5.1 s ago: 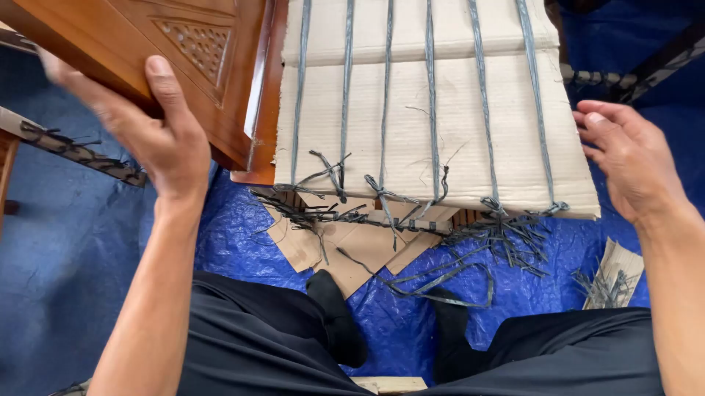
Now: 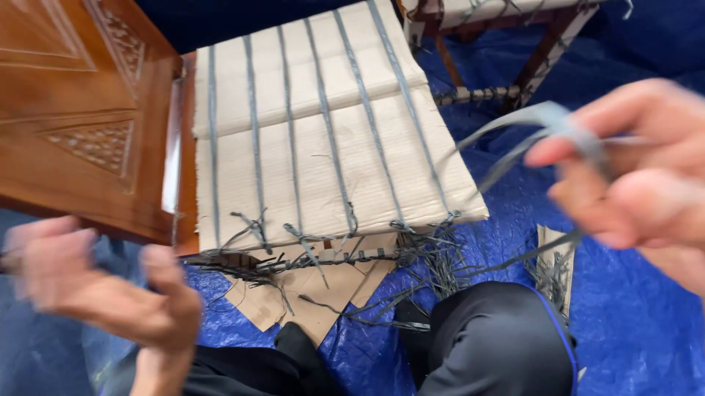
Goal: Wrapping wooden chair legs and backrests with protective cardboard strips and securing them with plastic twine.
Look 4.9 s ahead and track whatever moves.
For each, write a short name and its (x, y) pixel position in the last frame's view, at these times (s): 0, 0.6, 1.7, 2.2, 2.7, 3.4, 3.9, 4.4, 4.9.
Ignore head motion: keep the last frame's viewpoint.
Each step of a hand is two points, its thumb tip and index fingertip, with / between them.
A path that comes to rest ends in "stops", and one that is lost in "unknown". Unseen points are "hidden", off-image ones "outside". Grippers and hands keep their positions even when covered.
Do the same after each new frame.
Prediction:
long strand of gray plastic twine: (556, 123) (357, 24) outside hidden outside outside outside outside hidden
left hand: (164, 248)/(73, 248) (230, 54)/(241, 64) outside outside outside unknown
right hand: (606, 179)/(538, 136) (439, 56)/(436, 46) outside outside outside outside outside outside outside

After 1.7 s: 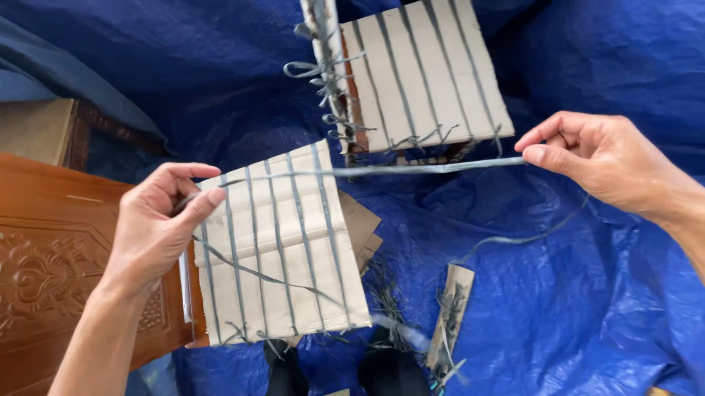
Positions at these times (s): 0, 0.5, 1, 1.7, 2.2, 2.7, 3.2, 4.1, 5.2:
long strand of gray plastic twine: (424, 168) (556, 66) (445, 129) (381, 122) (394, 123) (441, 64) outside outside (341, 62)
left hand: (225, 196)/(221, 178) (206, 182)/(206, 177) (196, 127)/(220, 123) (371, 114)/(369, 98) (418, 114)/(390, 84) (376, 44)/(364, 57) outside outside (371, 76)/(374, 89)
right hand: (529, 156)/(516, 149) (661, 64)/(669, 73) (574, 87)/(572, 101) (385, 131)/(373, 146) (414, 131)/(423, 139) (507, 67)/(509, 69) outside outside (344, 89)/(345, 101)

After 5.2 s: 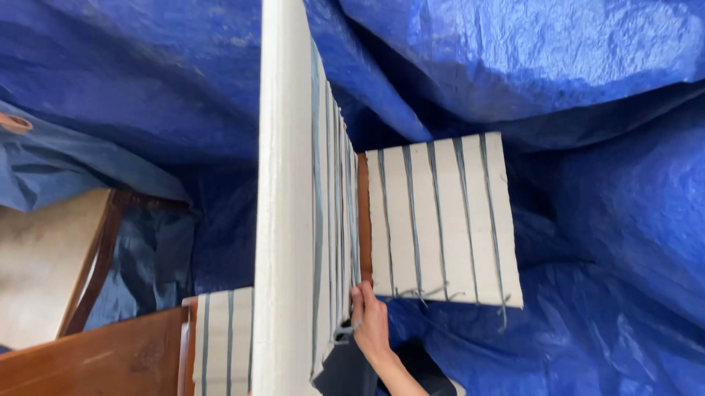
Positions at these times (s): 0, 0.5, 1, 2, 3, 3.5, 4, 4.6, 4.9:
long strand of gray plastic twine: (355, 275) (363, 271) (389, 321) (358, 352) (347, 378) (340, 386) (349, 357) (356, 356) (350, 351)
left hand: (378, 338)/(380, 348) (362, 291)/(362, 304) (367, 316)/(368, 318) (350, 363)/(344, 372) outside outside (344, 361)/(340, 356) (351, 346)/(358, 346) (327, 329)/(335, 328)
right hand: (356, 291)/(356, 298) (404, 301)/(395, 306) (406, 319)/(415, 311) (371, 355)/(373, 344) (348, 373)/(343, 364) (345, 379)/(337, 371) (358, 370)/(357, 366) (363, 372)/(365, 375) (368, 369)/(372, 367)

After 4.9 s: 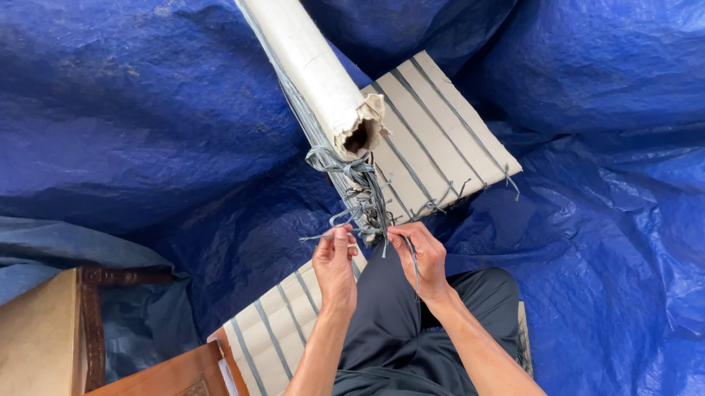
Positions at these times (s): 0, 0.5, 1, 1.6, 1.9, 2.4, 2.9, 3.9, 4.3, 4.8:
left hand: (339, 230)/(346, 229) (306, 224)/(316, 227) (309, 227)/(319, 227) (295, 225)/(278, 216) (354, 225)/(351, 204) (363, 222)/(360, 214) (368, 216)/(368, 213) (373, 219)/(376, 213) (372, 222)/(371, 215) (362, 225)/(357, 218)
right hand: (391, 233)/(394, 228) (439, 224)/(453, 222) (383, 222)/(393, 215) (403, 213)/(400, 227) (403, 216)/(399, 229) (400, 229)/(393, 238) (376, 242)/(369, 252) (376, 224)/(367, 233) (378, 224)/(372, 232) (375, 224)/(366, 227)

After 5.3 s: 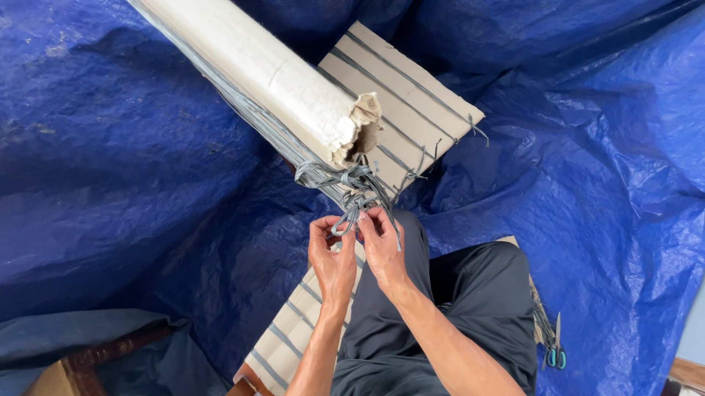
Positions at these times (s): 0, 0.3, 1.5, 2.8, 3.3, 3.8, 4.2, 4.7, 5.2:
long strand of gray plastic twine: (350, 220) (350, 220) (359, 224) (291, 162) stops
right hand: (361, 214)/(358, 222) (361, 216)/(361, 216) (359, 216)/(360, 221) (466, 264)/(496, 244) (436, 258)/(441, 256) (454, 287)/(450, 290) (475, 279)/(468, 280) (536, 303)/(527, 304) (556, 292)/(547, 293)

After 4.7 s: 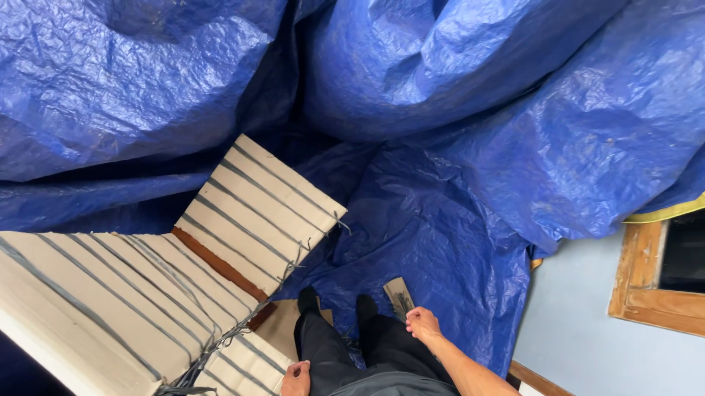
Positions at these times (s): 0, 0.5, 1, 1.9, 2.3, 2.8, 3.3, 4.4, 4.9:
left hand: (309, 356)/(303, 358) (323, 361)/(318, 364) (315, 370)/(312, 372) outside (162, 389)/outside (180, 357)/(140, 373) (185, 343)/(142, 356) (172, 333)/(126, 350) (171, 331)/(125, 349)
right hand: (409, 314)/(406, 315) (418, 303)/(415, 305) (423, 300)/(420, 302) (412, 295)/(409, 297) (398, 285)/(396, 288) (391, 283)/(390, 286) (387, 276)/(386, 278) (361, 261)/(361, 266) (360, 242)/(360, 246)

